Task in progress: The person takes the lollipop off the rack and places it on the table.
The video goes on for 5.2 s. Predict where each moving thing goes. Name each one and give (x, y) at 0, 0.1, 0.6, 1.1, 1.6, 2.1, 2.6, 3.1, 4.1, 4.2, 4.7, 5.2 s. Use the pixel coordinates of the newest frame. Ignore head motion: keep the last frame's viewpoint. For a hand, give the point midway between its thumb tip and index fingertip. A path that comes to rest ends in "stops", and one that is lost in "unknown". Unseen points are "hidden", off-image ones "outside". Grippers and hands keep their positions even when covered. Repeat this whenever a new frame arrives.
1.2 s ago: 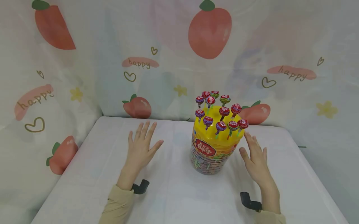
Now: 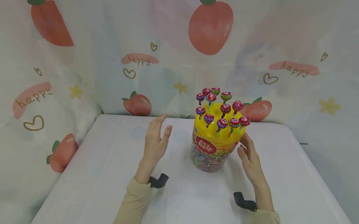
purple lollipop with yellow stick: (200, 112) (200, 112) (200, 112) (200, 112) (200, 111) (201, 111) (198, 106) (194, 109) (182, 124) (183, 125) (181, 127) (180, 134)
left hand: (176, 120) (177, 119) (189, 114) (200, 111) (206, 111) (206, 111) (205, 107) (199, 109) (189, 122) (189, 123) (188, 126) (187, 132)

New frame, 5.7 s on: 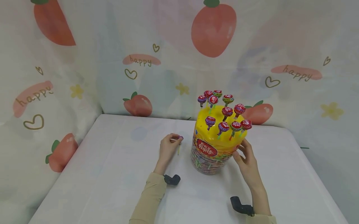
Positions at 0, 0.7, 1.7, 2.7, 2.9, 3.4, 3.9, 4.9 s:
left hand: (187, 137) (185, 140) (184, 135) (189, 124) (193, 125) (204, 123) (216, 121) (212, 118)

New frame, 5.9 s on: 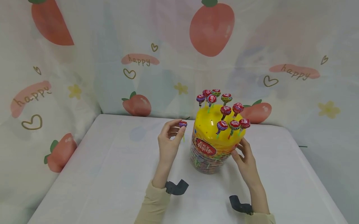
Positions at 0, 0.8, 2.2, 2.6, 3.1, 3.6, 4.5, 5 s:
purple lollipop with yellow stick: (183, 126) (176, 128) (170, 139) (171, 140) stops
left hand: (189, 124) (183, 126) (178, 137) (178, 138) (177, 139) (177, 135) (187, 126) (195, 128)

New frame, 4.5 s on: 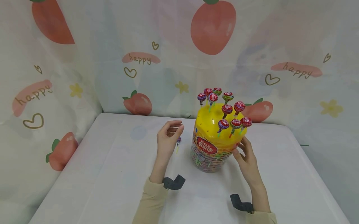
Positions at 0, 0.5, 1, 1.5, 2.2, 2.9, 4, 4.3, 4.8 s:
purple lollipop with green stick: (224, 125) (224, 125) (224, 125) (223, 124) (224, 123) (207, 127) (174, 126) (168, 129) (166, 135)
left hand: (188, 124) (197, 126) (215, 127) (227, 125) (228, 125) (213, 127) (181, 124) (175, 127) (173, 134)

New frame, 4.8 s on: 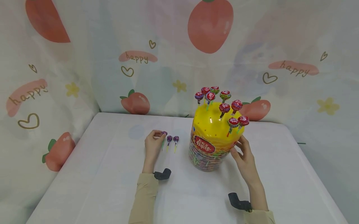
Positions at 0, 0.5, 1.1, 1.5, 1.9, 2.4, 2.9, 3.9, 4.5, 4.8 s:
left hand: (171, 133) (170, 136) (170, 136) (169, 135) (170, 130) (173, 123) (177, 121) (218, 124) (234, 125) (239, 125)

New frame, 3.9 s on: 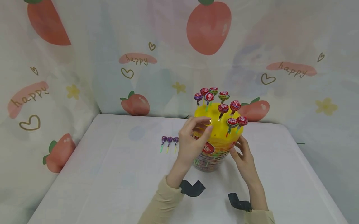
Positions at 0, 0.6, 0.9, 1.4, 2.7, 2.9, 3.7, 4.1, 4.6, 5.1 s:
green and red lollipop with red stick: (232, 124) (232, 124) (232, 123) (232, 123) (231, 119) (230, 119) (197, 127) (184, 125) (168, 125) (159, 133)
left hand: (217, 124) (232, 125) (237, 125) (238, 124) (237, 120) (234, 120) (202, 127) (190, 124) (174, 124) (165, 131)

